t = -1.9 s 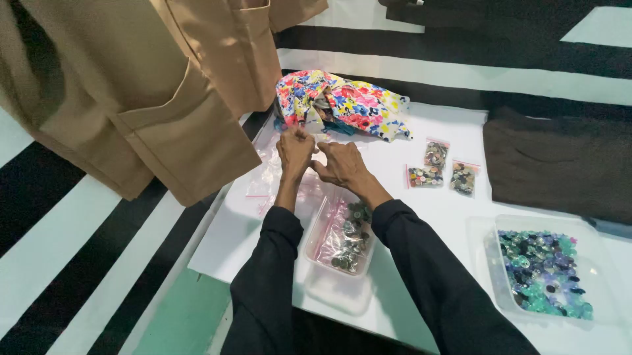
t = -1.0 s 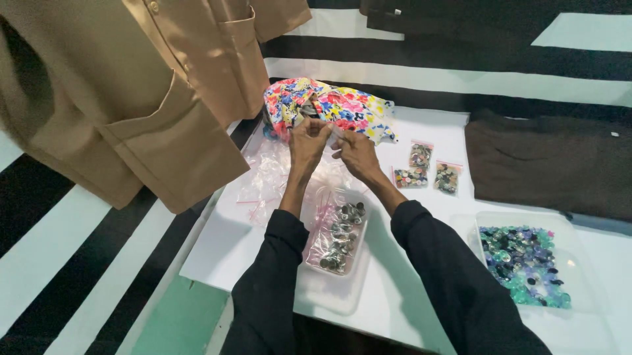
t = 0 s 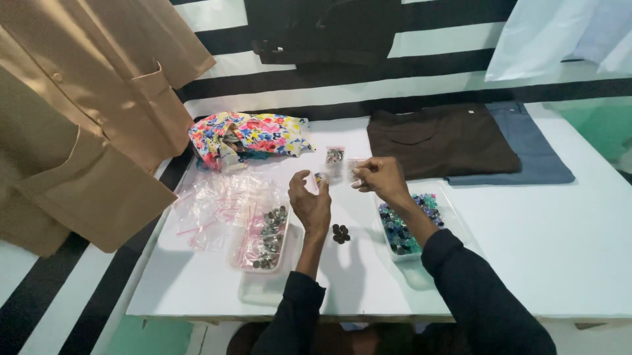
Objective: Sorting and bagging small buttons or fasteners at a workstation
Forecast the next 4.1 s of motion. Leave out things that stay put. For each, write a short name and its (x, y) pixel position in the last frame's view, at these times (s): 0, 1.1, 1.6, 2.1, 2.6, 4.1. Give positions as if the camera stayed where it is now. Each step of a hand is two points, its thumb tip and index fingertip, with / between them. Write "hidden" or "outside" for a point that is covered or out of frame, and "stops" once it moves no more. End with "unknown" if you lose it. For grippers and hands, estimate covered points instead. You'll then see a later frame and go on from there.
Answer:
small clear zip bag: (352, 172) (346, 202) (353, 212) (348, 217) (347, 219) (356, 230)
left hand: (324, 184)/(308, 172) (351, 204)/(349, 204) (353, 211)/(347, 213) (350, 222)/(345, 221) (342, 226)/(345, 222) (346, 231)/(355, 229)
right hand: (354, 171)/(354, 167) (353, 191)/(345, 180) (361, 200)/(350, 199) (352, 206)/(347, 203) (352, 218)/(348, 215) (366, 227)/(358, 225)

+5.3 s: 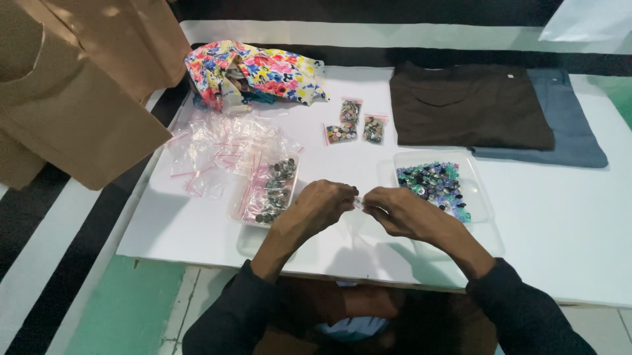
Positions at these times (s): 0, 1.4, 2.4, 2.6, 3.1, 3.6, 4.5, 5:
small clear zip bag: (357, 204) (332, 198) (324, 196) (327, 195) (328, 194) (327, 194) (325, 195) (331, 196)
left hand: (351, 204)/(351, 203) (325, 195)/(325, 192) (318, 191)/(317, 189) (319, 191)/(318, 189) (321, 193)/(321, 191) (320, 189)/(320, 186) (318, 192)/(317, 190) (326, 189)/(325, 190)
right hand: (370, 211)/(361, 209) (361, 199)/(360, 192) (362, 196)/(352, 184) (360, 197)/(355, 194) (356, 183)/(357, 179) (359, 182)/(356, 176) (357, 193)/(358, 188) (342, 178)/(334, 171)

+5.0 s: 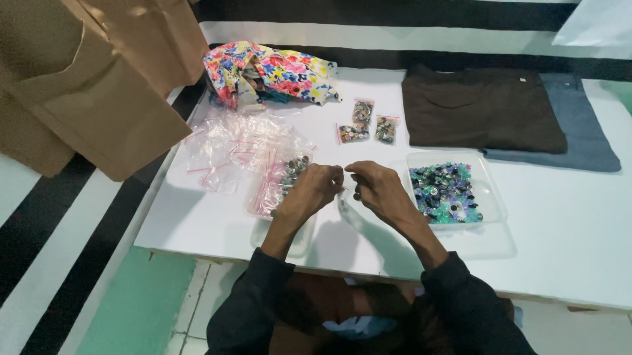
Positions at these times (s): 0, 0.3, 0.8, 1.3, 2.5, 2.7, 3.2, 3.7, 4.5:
small clear zip bag: (344, 195) (332, 192) (337, 193) (340, 193) (350, 188) (357, 186) (349, 195) (354, 197) (340, 175)
left hand: (339, 188)/(338, 189) (326, 187)/(326, 186) (330, 188)/(331, 186) (333, 186)/(333, 185) (345, 185)/(345, 182) (353, 188)/(354, 173) (354, 189)/(347, 179) (356, 188)/(358, 184) (325, 163)/(324, 160)
right hand: (356, 178)/(348, 171) (358, 204)/(355, 193) (363, 190)/(363, 185) (357, 171)/(354, 168) (351, 195)/(358, 167) (365, 187)/(365, 161) (359, 188)/(354, 178) (362, 186)/(359, 184) (349, 173)/(348, 167)

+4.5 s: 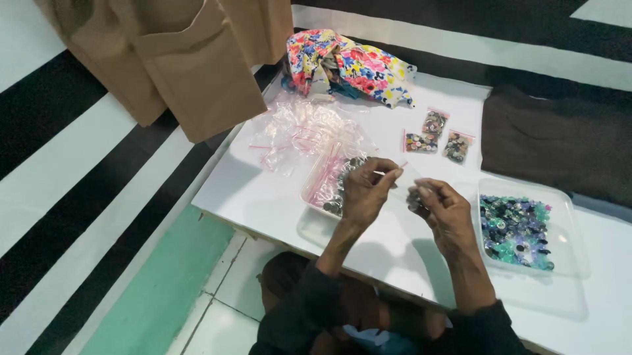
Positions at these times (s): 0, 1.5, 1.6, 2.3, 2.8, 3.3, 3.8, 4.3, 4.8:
small clear zip bag: (410, 187) (343, 181) (342, 180) hidden hidden hidden hidden hidden hidden
left hand: (400, 171)/(398, 168) (335, 176)/(333, 161) (335, 175)/(333, 161) (464, 193)/(470, 183) (503, 222)/(510, 221) (502, 231)/(506, 225) (507, 227)/(511, 224) (513, 220)/(531, 206) (501, 220)/(522, 213)
right hand: (420, 188)/(418, 180) (348, 192)/(352, 169) (349, 192)/(352, 170) (504, 190)/(501, 180) (561, 242)/(544, 241) (526, 248)/(525, 235) (556, 226)/(538, 219) (528, 257)/(522, 246) (530, 265)/(529, 254)

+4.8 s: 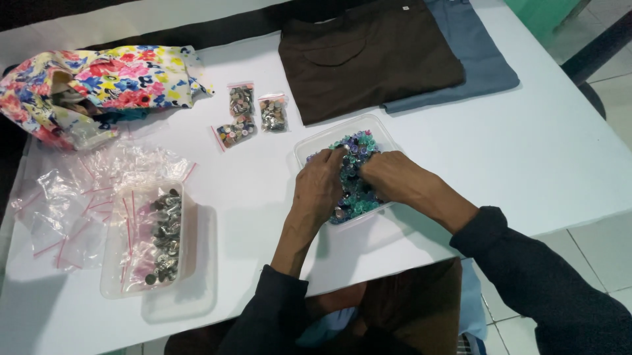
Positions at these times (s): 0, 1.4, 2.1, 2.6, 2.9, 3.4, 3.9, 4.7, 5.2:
right hand: (382, 190)/(376, 181) (355, 166)/(350, 160) (365, 198)/(358, 196) (356, 169)/(349, 162) (357, 159)/(347, 152) (361, 184)/(358, 179) (356, 188)/(356, 183) (353, 162)/(347, 163) (362, 171)/(360, 166)

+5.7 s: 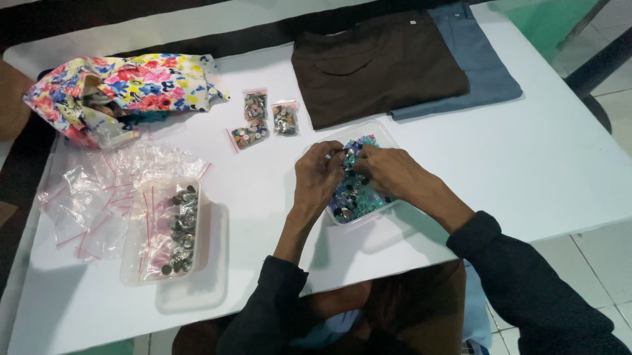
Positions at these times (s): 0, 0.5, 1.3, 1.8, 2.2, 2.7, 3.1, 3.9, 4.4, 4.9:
left hand: (343, 155)/(343, 146) (343, 157)/(347, 151) (343, 162)/(348, 154) (343, 162)/(349, 155) (345, 163)/(349, 154) (345, 164)/(350, 157) (342, 159)/(348, 151) stops
right hand: (376, 175)/(361, 172) (377, 166)/(366, 159) (369, 176)/(366, 168) (377, 175)/(370, 161) (368, 180)/(362, 174) (363, 168)/(362, 176) (365, 174)/(354, 165) (359, 190)/(354, 182) (375, 168)/(364, 160) (384, 183)/(383, 174)

